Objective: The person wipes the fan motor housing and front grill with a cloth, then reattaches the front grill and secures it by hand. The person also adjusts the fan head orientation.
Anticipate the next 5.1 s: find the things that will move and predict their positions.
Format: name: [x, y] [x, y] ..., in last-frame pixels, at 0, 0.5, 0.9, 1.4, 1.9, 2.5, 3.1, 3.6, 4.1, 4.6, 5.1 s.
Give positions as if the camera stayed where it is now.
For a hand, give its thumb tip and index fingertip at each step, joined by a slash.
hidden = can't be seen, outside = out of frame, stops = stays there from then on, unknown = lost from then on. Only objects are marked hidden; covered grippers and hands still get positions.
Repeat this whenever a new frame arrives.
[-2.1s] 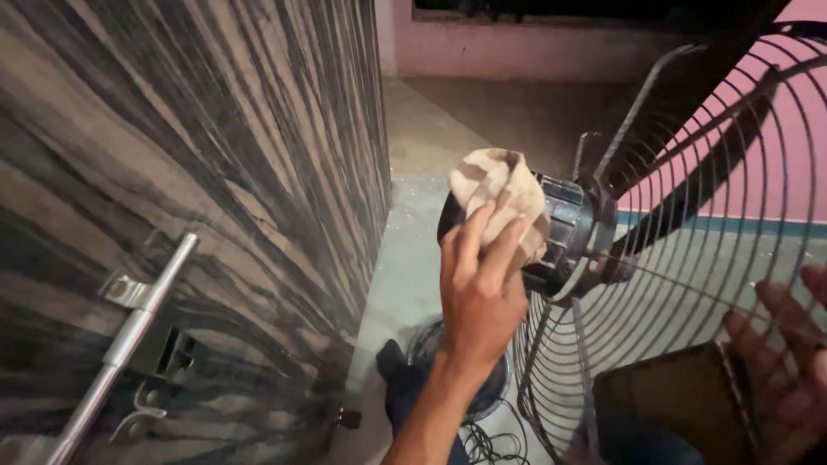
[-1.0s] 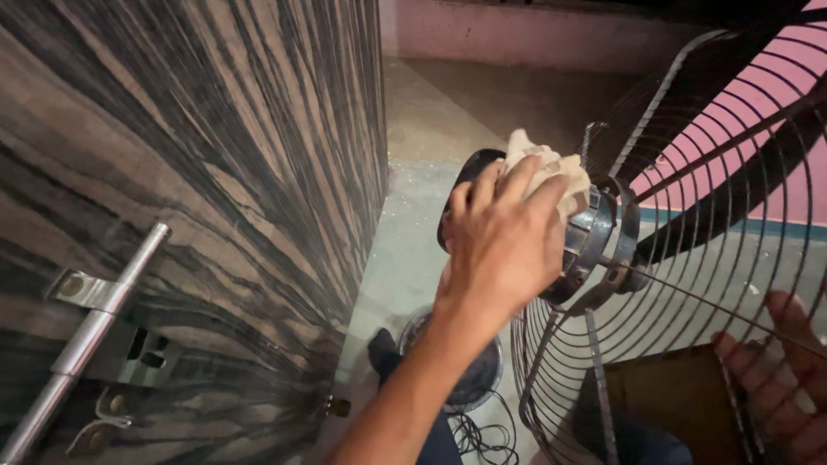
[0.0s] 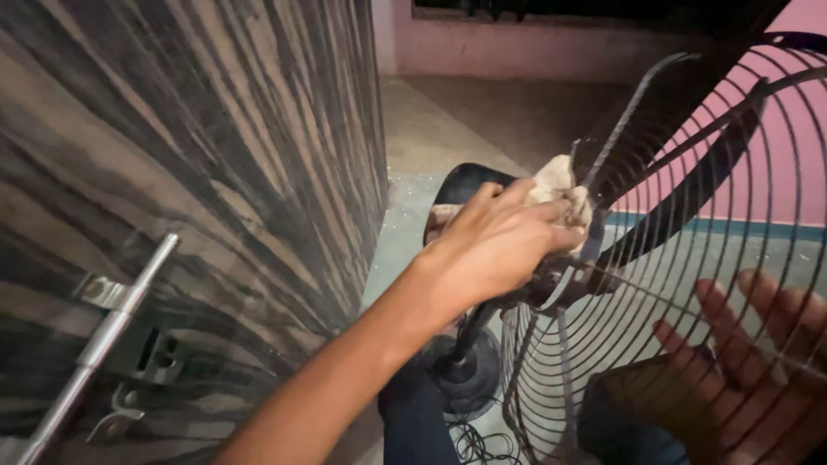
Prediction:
beige checked cloth: [549, 204] [542, 215] [551, 210] [553, 221] [536, 261] [506, 215] [515, 255] [509, 252] [513, 241] [513, 232] [528, 241]
black pedestal fan with wire grill: [592, 248] [588, 249] [591, 243] [596, 248] [603, 244] [581, 243] [586, 247] [571, 227] [555, 218] [551, 214] [560, 215]
left hand: [519, 249]/[579, 232] [546, 263]/[602, 178] [565, 244]/[629, 172] [571, 258]/[625, 183] [553, 222]/[598, 158] [486, 171]/[516, 140] [506, 258]/[527, 233] [502, 214]/[497, 179] [520, 246]/[533, 209] [509, 261]/[516, 232] [518, 285]/[542, 245]
right hand: [804, 348]/[774, 283] [797, 355]/[738, 305] outside/[748, 286] outside/[750, 284] outside/[739, 276] [826, 316]/[716, 264] outside/[721, 251] [786, 293]/[689, 251] [589, 243]/[558, 232] [573, 237]/[549, 229] [575, 241]/[548, 233]

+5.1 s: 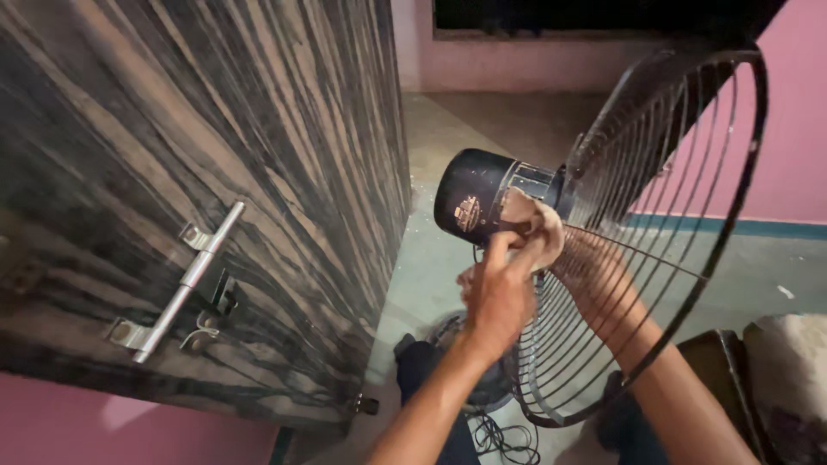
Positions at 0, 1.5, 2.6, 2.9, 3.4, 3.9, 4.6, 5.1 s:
beige checked cloth: [532, 235] [736, 307] [557, 251] [576, 244] [578, 233] [561, 267] [559, 238] [532, 260]
black pedestal fan with wire grill: [565, 214] [551, 207] [547, 211] [578, 209] [575, 208] [562, 204] [546, 200] [544, 200]
left hand: [523, 276]/[544, 238] outside/[771, 334] [656, 340]/[571, 232] [683, 350]/[612, 247] [653, 343]/[593, 237] [608, 317]/[568, 222] [587, 312]/[541, 228] [577, 312]/[527, 229]
right hand: [579, 238]/[555, 232] [663, 308]/[641, 296] [555, 252]/[535, 252] [586, 217]/[559, 218] [585, 231]/[557, 230] [598, 197]/[580, 193] [587, 189]/[571, 184] [578, 168]/[573, 161]

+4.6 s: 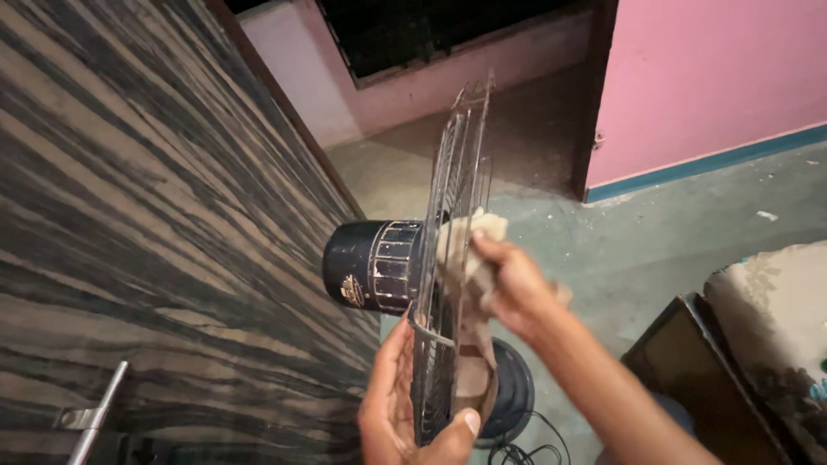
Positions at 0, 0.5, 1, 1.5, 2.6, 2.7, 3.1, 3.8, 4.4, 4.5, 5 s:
beige checked cloth: [470, 291] [465, 309] [467, 293] [471, 306] [472, 296] [473, 298] [477, 305] [481, 300] [484, 303] [481, 302] [484, 294]
left hand: [465, 410]/[416, 316] [463, 406]/[409, 317] [463, 409]/[412, 316] [462, 406]/[418, 308] [473, 416]/[421, 308] stops
right hand: [480, 233]/[463, 233] [478, 204]/[469, 200] [488, 232]/[476, 219] [462, 237]/[455, 227] [454, 237]/[454, 222] [457, 242]/[454, 224] [463, 238]/[458, 224] [465, 235]/[457, 229] [469, 236]/[454, 225] [464, 228]/[454, 223] [499, 212]/[487, 203]

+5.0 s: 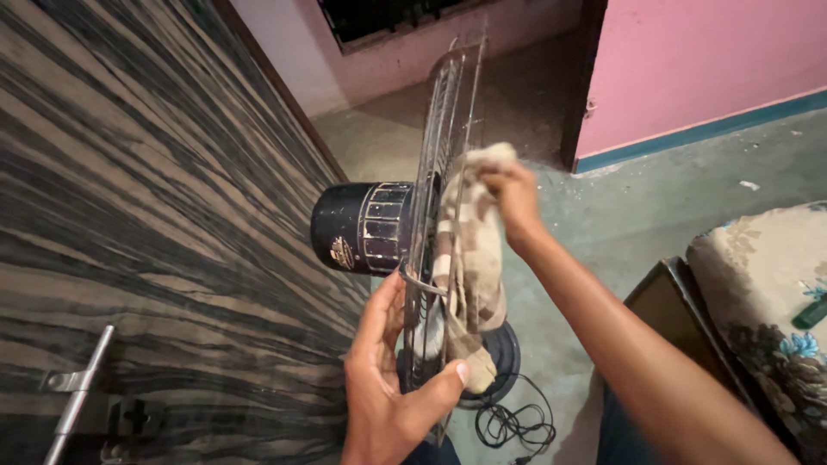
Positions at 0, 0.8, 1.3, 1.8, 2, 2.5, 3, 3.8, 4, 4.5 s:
beige checked cloth: [473, 258] [479, 280] [494, 290] [479, 297] [477, 308] [484, 321] [478, 311] [476, 328] [449, 284] [466, 318]
black pedestal fan with wire grill: [421, 232] [412, 240] [408, 246] [417, 231] [422, 227] [420, 227] [416, 232] [417, 229] [422, 229] [408, 236]
left hand: [457, 365]/[407, 271] [382, 317]/[392, 299] [385, 343]/[392, 320] [401, 320]/[398, 284] [465, 368]/[400, 279] [461, 380]/[401, 290] [454, 377]/[396, 286] [459, 372]/[399, 276] [471, 383]/[404, 281] [383, 302]/[392, 289]
right hand: [488, 177]/[476, 167] [455, 233]/[442, 227] [458, 227]/[446, 240] [460, 237]/[435, 248] [459, 250]/[433, 254] [482, 267]/[464, 262] [482, 282]/[473, 275] [448, 284]/[443, 275] [457, 282]/[455, 276] [461, 289]/[450, 280]

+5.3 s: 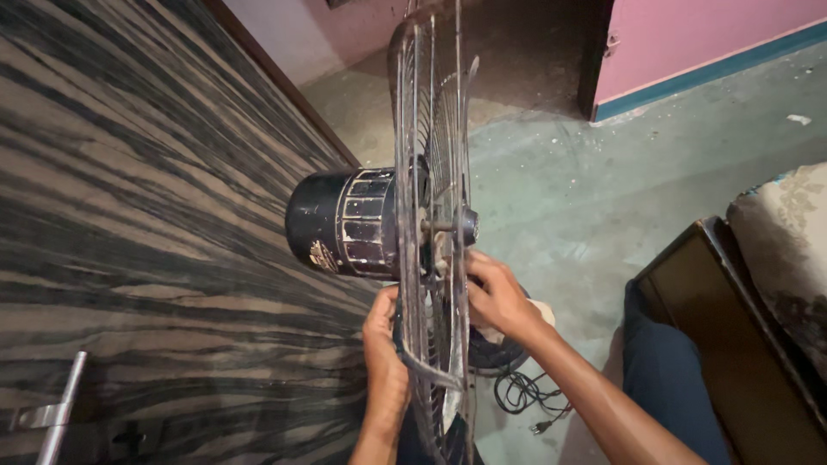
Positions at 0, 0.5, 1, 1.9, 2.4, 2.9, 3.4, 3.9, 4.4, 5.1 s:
beige checked cloth: [488, 318] [475, 310] [476, 311] [467, 309] [470, 315] [472, 315] [472, 320] [473, 322] [473, 320] [483, 321]
black pedestal fan with wire grill: [412, 225] [403, 221] [405, 225] [392, 226] [402, 223] [405, 222] [400, 223] [401, 222] [397, 224] [389, 224]
left hand: [410, 306]/[417, 289] [408, 306]/[410, 293] [406, 306]/[402, 291] [398, 302]/[398, 279] [404, 306]/[400, 282] [415, 306]/[399, 277] [406, 305]/[404, 278] [411, 301]/[407, 282] [405, 299]/[405, 274] [394, 304]/[392, 290]
right hand: [460, 281]/[447, 266] [458, 281]/[443, 277] [457, 259]/[432, 279] [437, 258]/[422, 275] [462, 250]/[420, 271] [471, 254]/[432, 264] [460, 265]/[427, 269] [458, 258]/[427, 274] [454, 250]/[422, 276] [443, 279]/[420, 283]

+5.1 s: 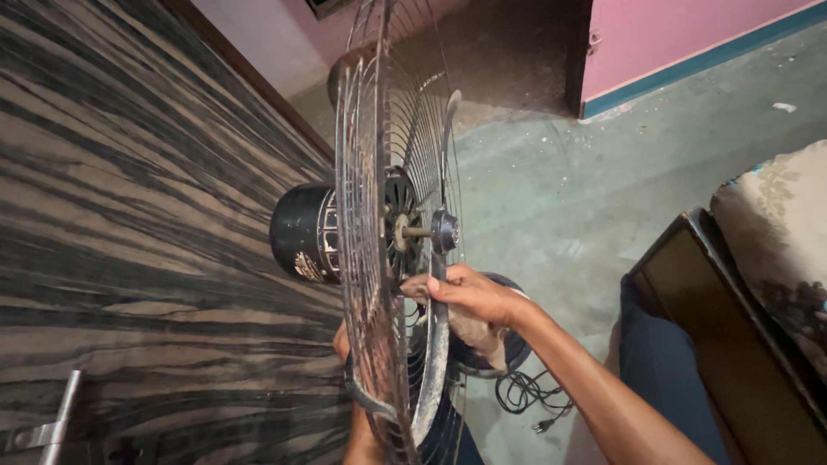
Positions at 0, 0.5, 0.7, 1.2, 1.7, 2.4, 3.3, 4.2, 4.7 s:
beige checked cloth: [472, 325] [477, 329] [479, 308] [473, 299] [471, 287] [478, 269] [496, 248] [517, 275] [522, 290]
black pedestal fan with wire grill: [375, 232] [383, 229] [395, 226] [397, 232] [393, 234] [406, 228] [406, 222] [418, 204] [431, 201]
left hand: [383, 312]/[380, 298] [393, 314]/[386, 301] [386, 321]/[374, 303] [388, 299]/[401, 290] [408, 318]/[399, 309] [398, 312]/[398, 300] [413, 280]/[408, 276] [433, 313]/[441, 297] [434, 261]/[428, 254]
right hand: [430, 285]/[409, 290] [456, 304]/[442, 287] [463, 283]/[454, 267] [464, 269]/[459, 253] [467, 244]/[463, 230] [460, 227]/[458, 212] [491, 206]/[487, 194] [511, 235]/[500, 228] [519, 240]/[513, 238]

